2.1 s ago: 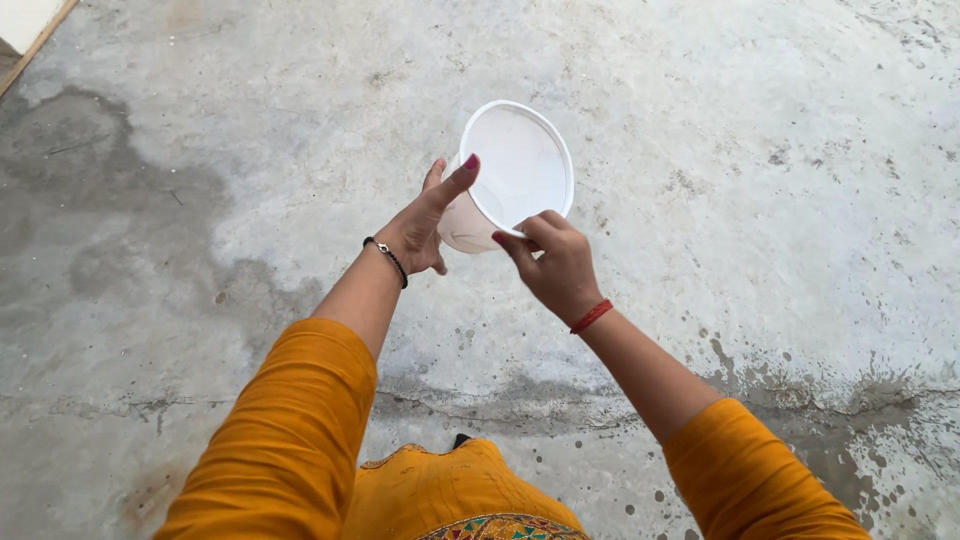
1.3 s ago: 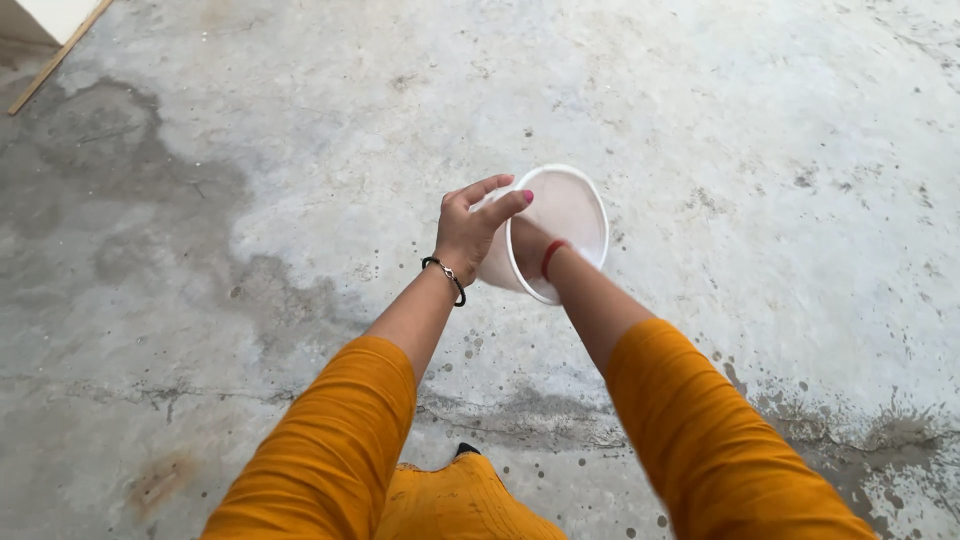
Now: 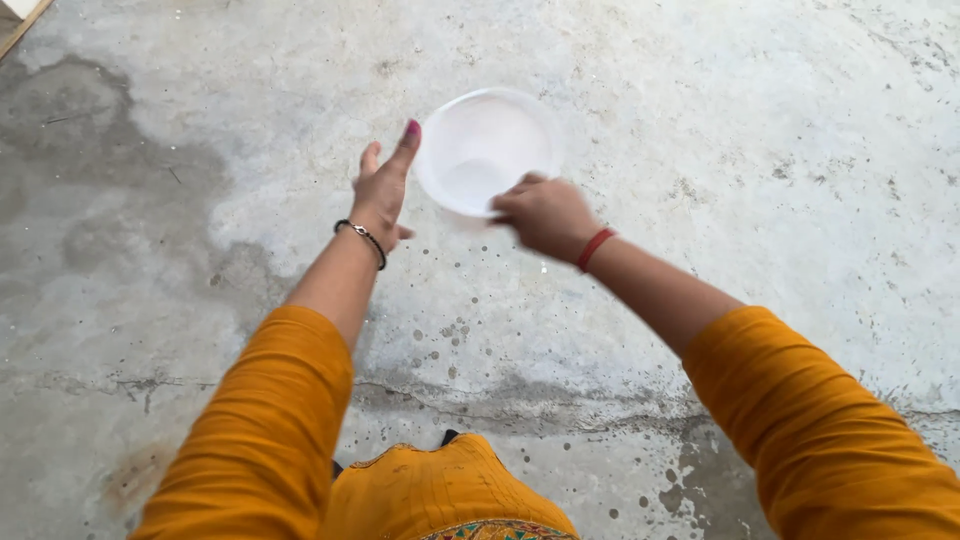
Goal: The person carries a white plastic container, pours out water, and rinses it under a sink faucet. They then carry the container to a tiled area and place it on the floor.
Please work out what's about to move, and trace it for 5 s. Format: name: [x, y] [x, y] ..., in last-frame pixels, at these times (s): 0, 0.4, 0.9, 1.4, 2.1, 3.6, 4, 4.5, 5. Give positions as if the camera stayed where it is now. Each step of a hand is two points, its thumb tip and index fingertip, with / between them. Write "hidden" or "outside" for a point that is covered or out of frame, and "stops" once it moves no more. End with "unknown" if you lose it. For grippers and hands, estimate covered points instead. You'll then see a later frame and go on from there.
white plastic container: [486, 156] [541, 163] [489, 193] [487, 199] [485, 198] [546, 218] [540, 190] [529, 203] [510, 163]
left hand: [416, 133]/[379, 147] [426, 152]/[396, 152] [469, 213]/[459, 189] [470, 263]/[473, 269] [491, 221]/[472, 214] [534, 196]/[522, 163] [528, 181]/[504, 160] [527, 173]/[516, 167] [480, 132]/[466, 122]
right hand: [498, 226]/[498, 222] [543, 229]/[542, 230] [513, 249]/[512, 247] [532, 216]/[551, 174] [531, 190]/[513, 149] [517, 213]/[503, 207] [540, 142]/[503, 154] [600, 212]/[546, 213] [550, 198]/[523, 185]

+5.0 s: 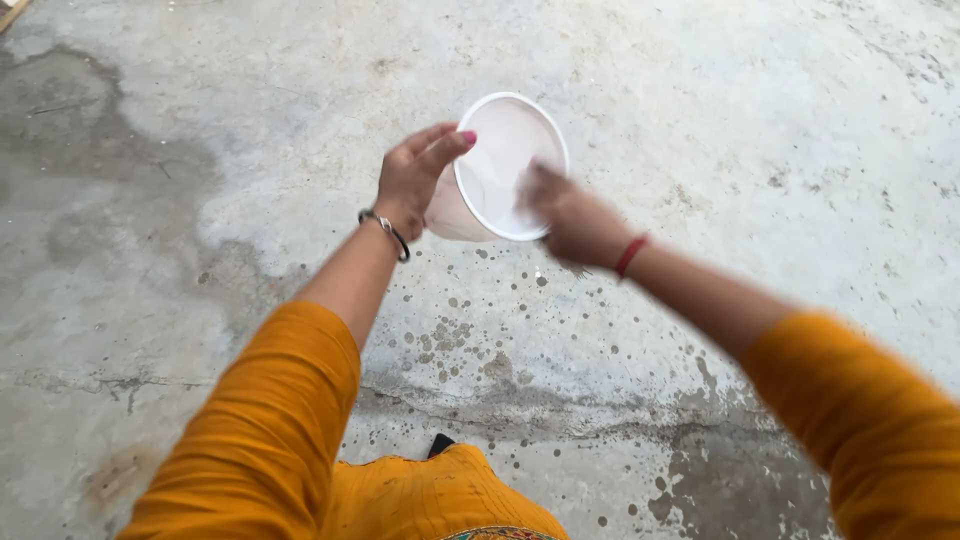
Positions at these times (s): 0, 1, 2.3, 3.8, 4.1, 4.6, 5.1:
white plastic container: [499, 171] [266, 97] outside outside outside outside outside
left hand: [469, 140]/[456, 128] [237, 125]/[218, 79] outside outside outside outside outside
right hand: [541, 207]/[513, 192] [313, 142]/[316, 153] outside outside outside outside outside

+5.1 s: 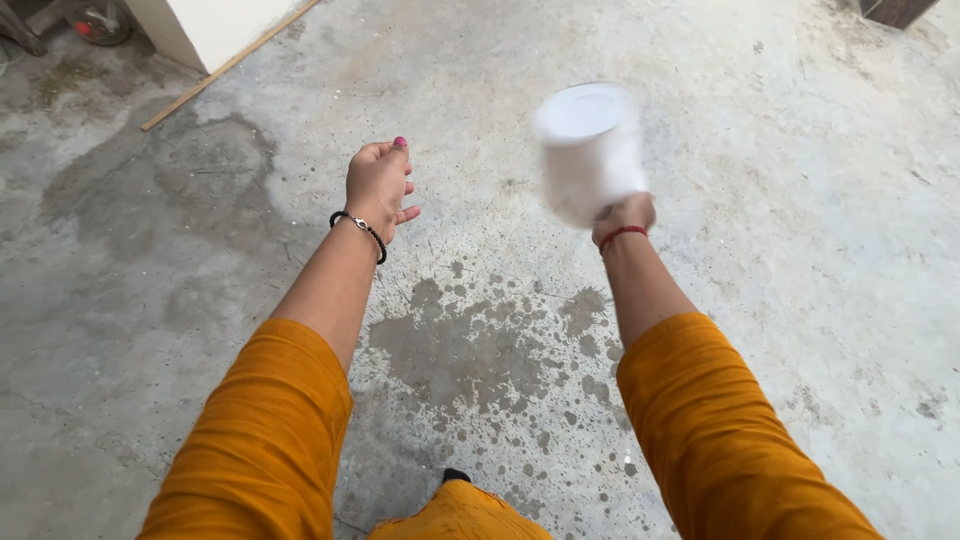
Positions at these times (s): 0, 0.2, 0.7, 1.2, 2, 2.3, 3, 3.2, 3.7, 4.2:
white plastic container: [590, 153] [562, 156] [368, 209] [149, 257] [90, 169] outside [265, 36] [276, 129] [244, 111] [138, 101]
left hand: [401, 141]/[407, 155] [370, 142]/[376, 154] [348, 232]/[274, 129] [111, 242]/[98, 199] outside/[13, 140] [23, 86]/[48, 99] [68, 95]/[78, 100] [38, 104]/[48, 109] outside outside
right hand: [629, 183]/[618, 177] [607, 181]/[595, 181] [447, 180]/[436, 191] [162, 325]/[100, 175] [67, 144]/[138, 91] [307, 145]/[313, 68] [283, 116]/[294, 44] [256, 138]/[249, 64] [185, 139]/[191, 72] [82, 128]/[84, 61]

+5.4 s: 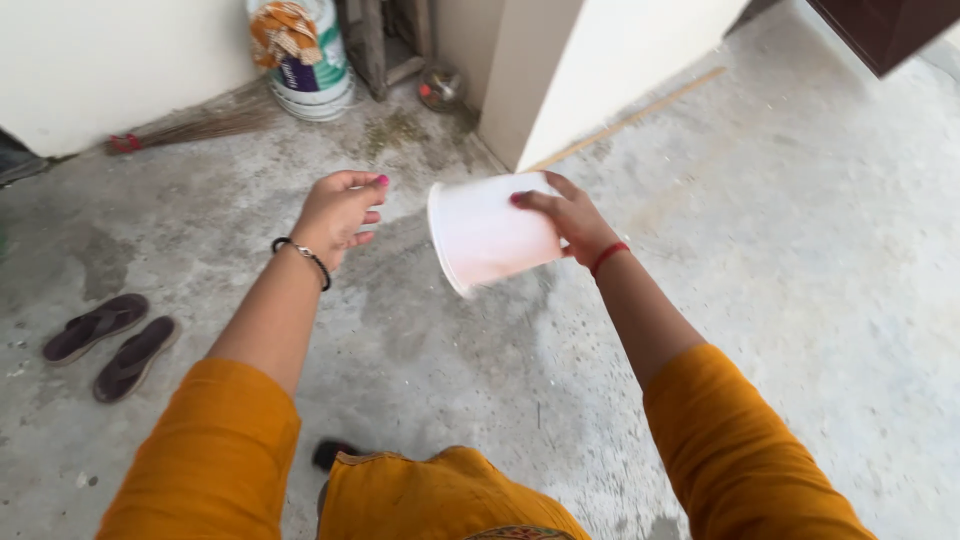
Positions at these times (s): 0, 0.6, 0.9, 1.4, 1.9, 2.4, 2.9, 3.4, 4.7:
white plastic container: [495, 233] [434, 152] [407, 97] [357, 42] outside outside outside [329, 6] outside
left hand: [386, 181]/[383, 183] [303, 87]/[303, 90] [269, 34]/[272, 43] [298, 30]/[304, 42] [284, 36]/[268, 12] outside outside outside outside
right hand: [505, 220]/[541, 167] [418, 111]/[454, 78] [375, 83]/[412, 37] [381, 21]/[437, 32] [338, 55]/outside outside outside/[428, 5] outside/[369, 17] outside

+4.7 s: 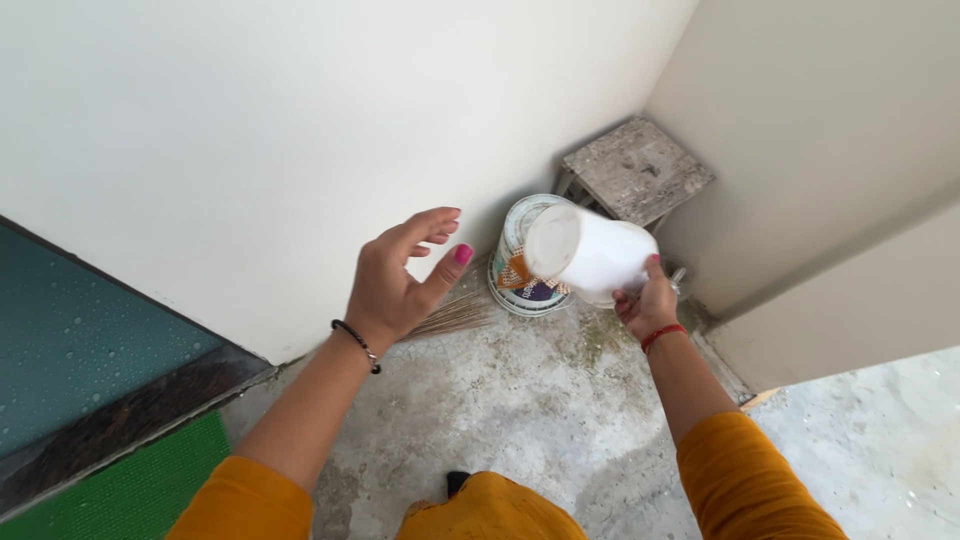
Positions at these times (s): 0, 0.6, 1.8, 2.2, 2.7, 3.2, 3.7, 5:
white plastic container: [591, 253] [569, 256] [508, 332] [522, 329] [511, 344] [478, 375] [453, 326] [379, 397]
left hand: [472, 253]/[457, 215] [456, 208]/[452, 184] [309, 214]/[317, 199] [303, 233]/[310, 229] [278, 273]/[283, 267] [228, 295]/[237, 282] [151, 275]/[169, 261] [29, 296]/[58, 261]
right hand: [656, 257]/[635, 270] [647, 233]/[621, 251] [567, 354]/[555, 361] [565, 373]/[550, 376] [578, 390]/[554, 390] [538, 376]/[529, 391] [513, 390]/[486, 387] [388, 417]/[371, 418]

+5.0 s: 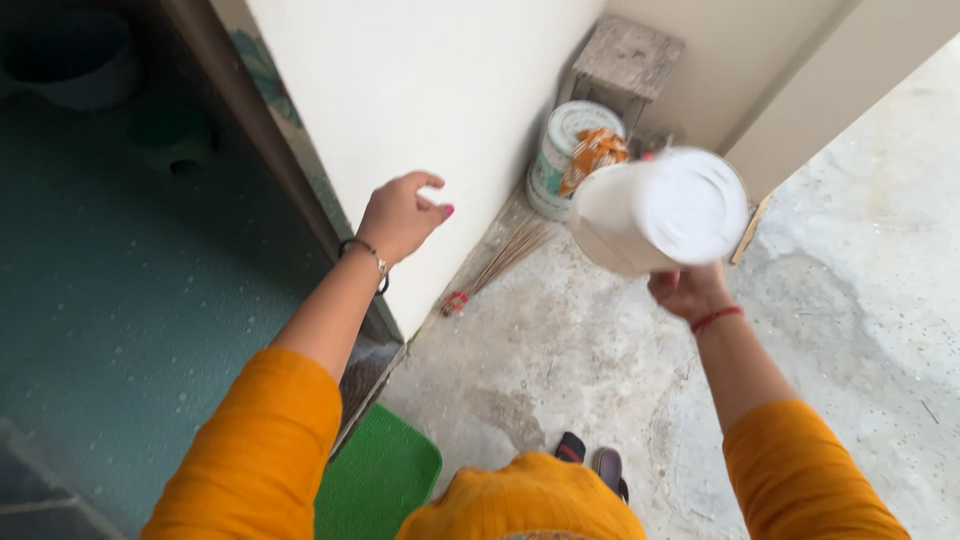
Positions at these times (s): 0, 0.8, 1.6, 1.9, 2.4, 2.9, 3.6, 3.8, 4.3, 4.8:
white plastic container: [660, 213] [483, 248] [127, 513] outside outside outside outside outside outside outside
left hand: [453, 206]/[442, 182] [494, 262]/[479, 249] [149, 504]/[134, 495] outside outside outside outside outside outside outside
right hand: [679, 218]/[657, 233] [514, 240]/[515, 228] [198, 477]/[86, 433] outside outside outside outside outside outside outside

